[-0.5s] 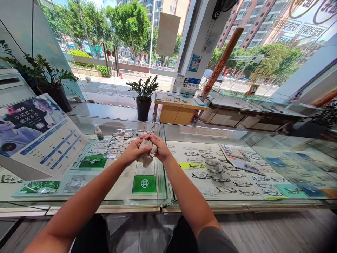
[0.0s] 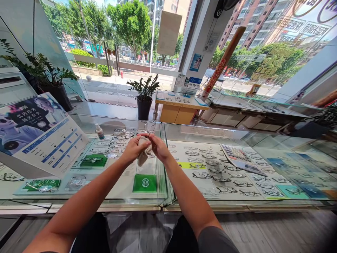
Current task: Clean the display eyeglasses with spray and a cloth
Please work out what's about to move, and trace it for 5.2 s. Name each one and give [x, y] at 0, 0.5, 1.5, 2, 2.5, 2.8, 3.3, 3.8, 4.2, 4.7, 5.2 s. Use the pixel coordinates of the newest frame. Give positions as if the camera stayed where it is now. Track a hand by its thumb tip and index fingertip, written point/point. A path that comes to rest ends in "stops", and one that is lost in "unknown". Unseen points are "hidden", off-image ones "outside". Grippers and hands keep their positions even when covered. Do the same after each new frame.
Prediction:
beige cleaning cloth: [144, 151] [143, 152] [146, 151] [144, 152] [146, 149] [141, 144] [143, 146] [143, 145] stops
left hand: [152, 141]/[149, 142] [147, 136]/[147, 141] [153, 146]/[152, 145] [149, 138]/[149, 143] [147, 137]/[147, 144] [137, 129]/[142, 135] [143, 134]/[144, 137] [146, 138]/[146, 136] [141, 131]/[142, 139] [143, 134]/[143, 137] [147, 139]/[144, 137]
right hand: [151, 133]/[140, 137] [148, 136]/[139, 136] [150, 135]/[147, 138] [148, 137]/[143, 138] [153, 135]/[152, 138] [148, 139]/[148, 142] [147, 140]/[148, 143] [147, 141]/[148, 144] stops

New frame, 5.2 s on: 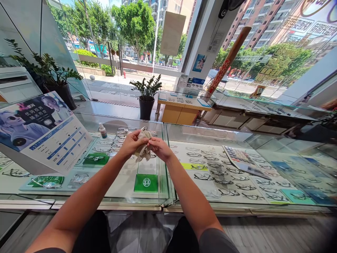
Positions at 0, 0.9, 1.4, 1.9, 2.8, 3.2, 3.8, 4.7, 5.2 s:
thin-rimmed round eyeglasses: [147, 139] [148, 139] [145, 143] [145, 142] [146, 139] [151, 136] [148, 138] [152, 123] [154, 110]
beige cleaning cloth: [143, 145] [144, 143] [143, 148] [143, 147] [141, 144] [138, 142] [138, 141] [128, 128] [115, 115]
left hand: [150, 139]/[147, 136] [148, 138]/[148, 135] [145, 132]/[140, 140] [149, 137]/[144, 137] [139, 128]/[141, 136] [137, 126]/[141, 129] [151, 144]/[145, 128] [153, 130]/[141, 113] [148, 118]/[124, 98]
right hand: [148, 141]/[148, 145] [149, 140]/[149, 143] [145, 144]/[145, 147] [145, 142]/[146, 145] [147, 140]/[147, 144] [160, 131]/[159, 135] [156, 138]/[158, 144] [168, 125]/[159, 126] [163, 128]/[176, 102]

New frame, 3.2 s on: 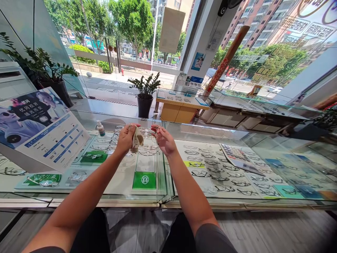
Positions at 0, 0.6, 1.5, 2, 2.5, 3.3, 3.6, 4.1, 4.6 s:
thin-rimmed round eyeglasses: [150, 134] [147, 136] [151, 120] [153, 107] [157, 104] [158, 105] [158, 105] [155, 106] [158, 104]
beige cleaning cloth: [137, 140] [137, 139] [127, 125] [114, 111] [116, 113] [121, 115] [121, 116] [118, 118] [121, 120]
left hand: [136, 124]/[139, 126] [150, 141]/[144, 126] [151, 127]/[140, 110] [147, 114]/[123, 94] [148, 113]/[133, 94] [148, 113]/[137, 94] [148, 112]/[139, 94] [147, 113]/[136, 92] [145, 113]/[140, 90]
right hand: [159, 129]/[158, 133] [155, 136]/[157, 141] [167, 122]/[158, 123] [162, 125]/[175, 99] [168, 115]/[178, 97] [172, 116]/[179, 98] [173, 117]/[178, 98] [171, 117]/[172, 101] [173, 116]/[178, 100]

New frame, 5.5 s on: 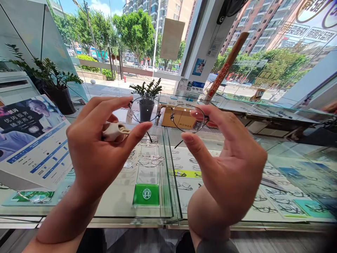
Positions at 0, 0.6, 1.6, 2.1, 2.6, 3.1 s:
thin-rimmed round eyeglasses: [166, 115] [172, 117] [166, 118] [162, 106] [159, 103] [158, 100]
beige cleaning cloth: [115, 132] [118, 133] [119, 134] [118, 124] [125, 122] [125, 119]
left hand: [151, 126]/[134, 99] [152, 126]/[139, 105] [157, 128]/[139, 107] [151, 114]/[129, 92] [151, 112]/[130, 90] [146, 107]/[127, 87]
right hand: [184, 130]/[193, 110] [183, 134]/[196, 112] [184, 133]/[191, 114] [182, 119]/[188, 97] [173, 115]/[180, 92] [188, 110]/[188, 91]

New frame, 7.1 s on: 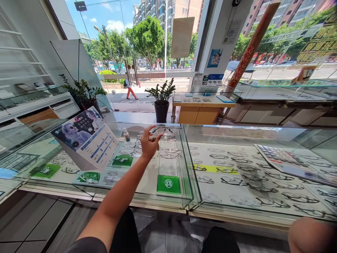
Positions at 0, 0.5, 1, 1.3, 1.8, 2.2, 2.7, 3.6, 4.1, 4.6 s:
thin-rimmed round eyeglasses: [163, 131] [163, 131] [164, 132] [168, 133] [167, 134] [168, 136] [165, 132] [171, 137] stops
beige cleaning cloth: [152, 138] [152, 138] [151, 138] [155, 139] [158, 142] [162, 150] [156, 142] [150, 137] [149, 134] [149, 133]
left hand: [161, 133]/[154, 126] [162, 134]/[154, 126] [162, 133]/[154, 126] [165, 136]/[158, 128] [167, 139]/[163, 129] [172, 140]/[171, 143] [163, 136]/[163, 138] [166, 144]/[165, 146] [165, 140]/[165, 139] [166, 138]/[166, 139]

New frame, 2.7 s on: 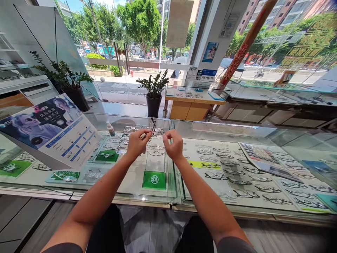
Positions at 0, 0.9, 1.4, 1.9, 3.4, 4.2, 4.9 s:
thin-rimmed round eyeglasses: [153, 128] [160, 132] [160, 130] [161, 130] [156, 129] [162, 130] [162, 131]
beige cleaning cloth: [143, 138] [137, 132] [137, 129] [137, 128] [144, 147] [144, 148] [149, 141]
left hand: [151, 132]/[151, 134] [155, 140]/[153, 141] [154, 136]/[154, 134] [155, 133]/[155, 134] [155, 134]/[153, 136] [156, 135]/[155, 136] [159, 138]/[158, 139]
right hand: [166, 134]/[167, 140] [179, 138]/[185, 136] [179, 137]/[184, 136] [178, 137]/[184, 136] [154, 138]/[156, 142] [163, 132]/[172, 123] [165, 135]/[166, 120]

